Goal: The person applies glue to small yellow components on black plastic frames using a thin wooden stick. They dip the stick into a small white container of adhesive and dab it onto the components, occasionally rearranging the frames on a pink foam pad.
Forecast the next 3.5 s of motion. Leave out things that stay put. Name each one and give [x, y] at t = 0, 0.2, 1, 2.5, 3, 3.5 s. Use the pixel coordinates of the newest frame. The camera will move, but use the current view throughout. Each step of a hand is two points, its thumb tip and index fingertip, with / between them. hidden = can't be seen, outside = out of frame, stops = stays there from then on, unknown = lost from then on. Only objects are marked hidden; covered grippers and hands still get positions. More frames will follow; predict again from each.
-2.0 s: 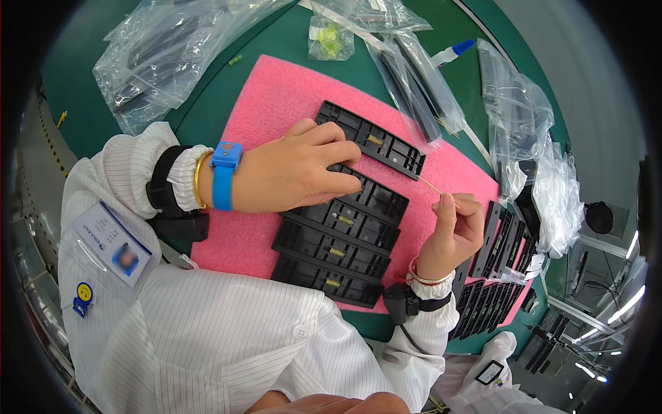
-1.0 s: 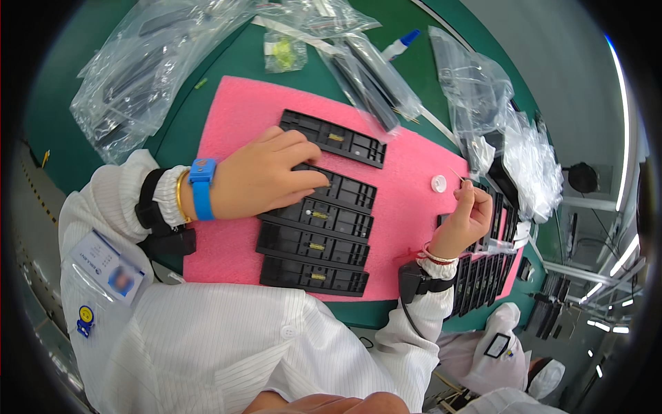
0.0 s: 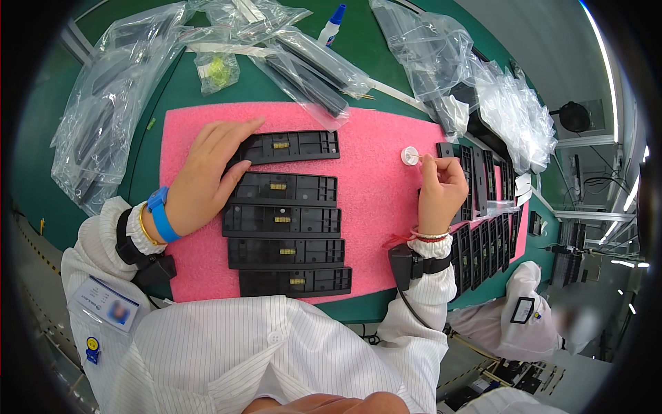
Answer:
thin wooden stick: [419, 158] [419, 157] [420, 158] [319, 162] stops
black plastic frame with yellow component: [287, 147] [287, 150] [286, 157] [278, 161] stops
left hand: [240, 163]/[260, 119] [238, 164]/[262, 124] [253, 172]/[263, 134] [274, 209]/[283, 166] stops
right hand: [427, 156]/[427, 168] [426, 155]/[427, 166] [425, 155]/[426, 165] [326, 162]/[335, 166] stops

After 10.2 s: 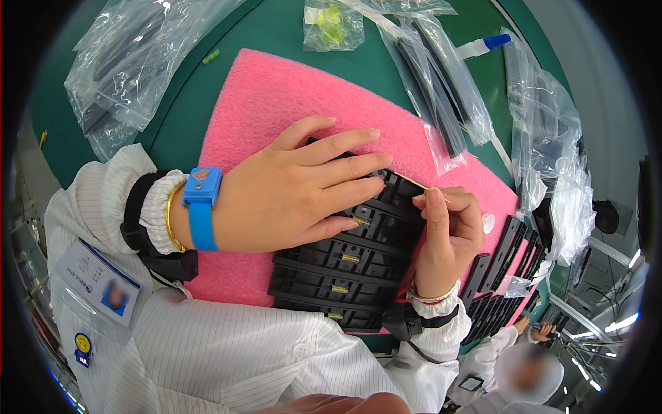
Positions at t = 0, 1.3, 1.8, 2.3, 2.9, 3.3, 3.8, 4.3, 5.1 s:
thin wooden stick: [414, 183] [495, 234] [492, 234] [491, 233] [483, 230] [487, 234] stops
black plastic frame with yellow component: [345, 257] [345, 257] [345, 257] [345, 257] [345, 257] [345, 257] [345, 257] [345, 257] [345, 239]
black plastic frame with yellow component: [335, 288] [335, 288] [335, 288] [335, 288] [335, 288] [335, 288] [335, 288] [335, 288] [332, 260]
black plastic frame with yellow component: [332, 315] [332, 315] [332, 315] [332, 315] [332, 315] [332, 315] [332, 315] [332, 315] [329, 287]
left hand: [335, 224]/[375, 188] [341, 227]/[383, 156] [341, 234]/[387, 164] [343, 222]/[375, 142] [343, 224]/[373, 145] [337, 223]/[375, 142] [337, 220]/[375, 139] [347, 200]/[386, 123] [293, 144]/[327, 96]
right hand: [428, 195]/[432, 201] [494, 238]/[491, 244] [491, 238]/[490, 244] [485, 231]/[487, 236] [480, 229]/[482, 230] [492, 235]/[500, 236] [503, 241]/[508, 240] [352, 349]/[366, 345] [342, 311]/[353, 307]

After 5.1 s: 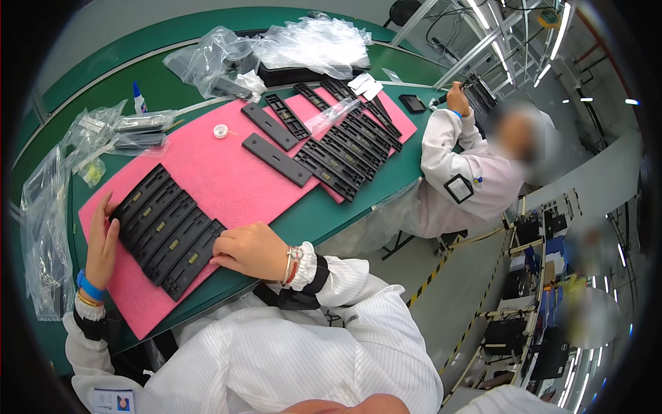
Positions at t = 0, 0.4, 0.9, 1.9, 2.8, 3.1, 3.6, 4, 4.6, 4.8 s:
black plastic frame with yellow component: [138, 193] [123, 211] [123, 254] [157, 281] [179, 274] [179, 266] [179, 253] stops
black plastic frame with yellow component: [151, 209] [140, 217] [140, 246] [155, 257] [167, 248] [165, 243] [167, 235] stops
black plastic frame with yellow component: [162, 227] [156, 226] [156, 240] [156, 237] [155, 228] [154, 224] [153, 214] stops
black plastic frame with yellow component: [176, 244] [176, 239] [180, 238] [166, 216] [154, 204] [152, 201] [149, 193] stops
black plastic frame with yellow component: [193, 259] [199, 240] [198, 227] [165, 195] [144, 187] [141, 186] [138, 179] stops
left hand: [113, 221]/[109, 194] [114, 246]/[105, 219] [111, 288]/[108, 254] [150, 294]/[145, 293] [204, 273]/[202, 238] [210, 267]/[206, 226] [183, 271]/[172, 210] [180, 275]/[167, 217] [173, 258]/[166, 223] [177, 264]/[170, 225]
right hand: [216, 262]/[221, 254] [218, 232]/[222, 223] [217, 201]/[222, 199] [165, 180]/[171, 169] [139, 164]/[136, 165] [131, 171]/[130, 171] [223, 114]/[224, 98] [245, 144]/[245, 118] [239, 127]/[242, 121] [237, 128]/[242, 123]

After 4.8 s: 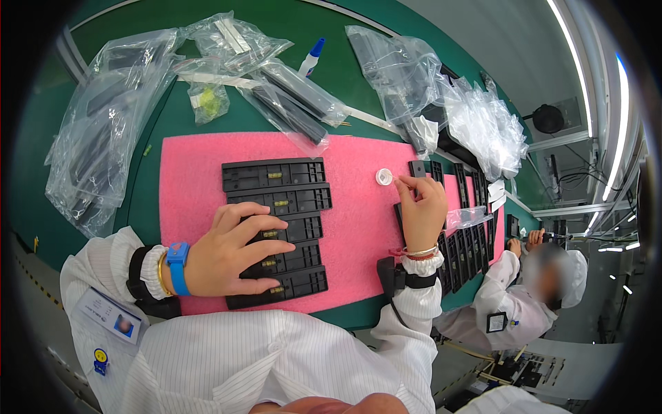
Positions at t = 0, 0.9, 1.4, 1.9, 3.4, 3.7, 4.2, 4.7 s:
thin wooden stick: [396, 181] [392, 184] [392, 183] [392, 183] hidden [317, 289] [306, 287] [304, 286]
left hand: [267, 286]/[287, 252] [259, 303]/[291, 289] [264, 303]/[289, 281] [259, 297]/[281, 258] [266, 285]/[279, 251] [266, 287]/[273, 270] [270, 283]/[270, 274] [270, 281]/[272, 275]
right hand: [399, 182]/[405, 181] [392, 189]/[398, 190] [393, 188]/[397, 187] [391, 187]/[395, 189] [442, 216]/[440, 232] [321, 291]/[335, 298] [306, 289]/[322, 295] [305, 289]/[319, 294]

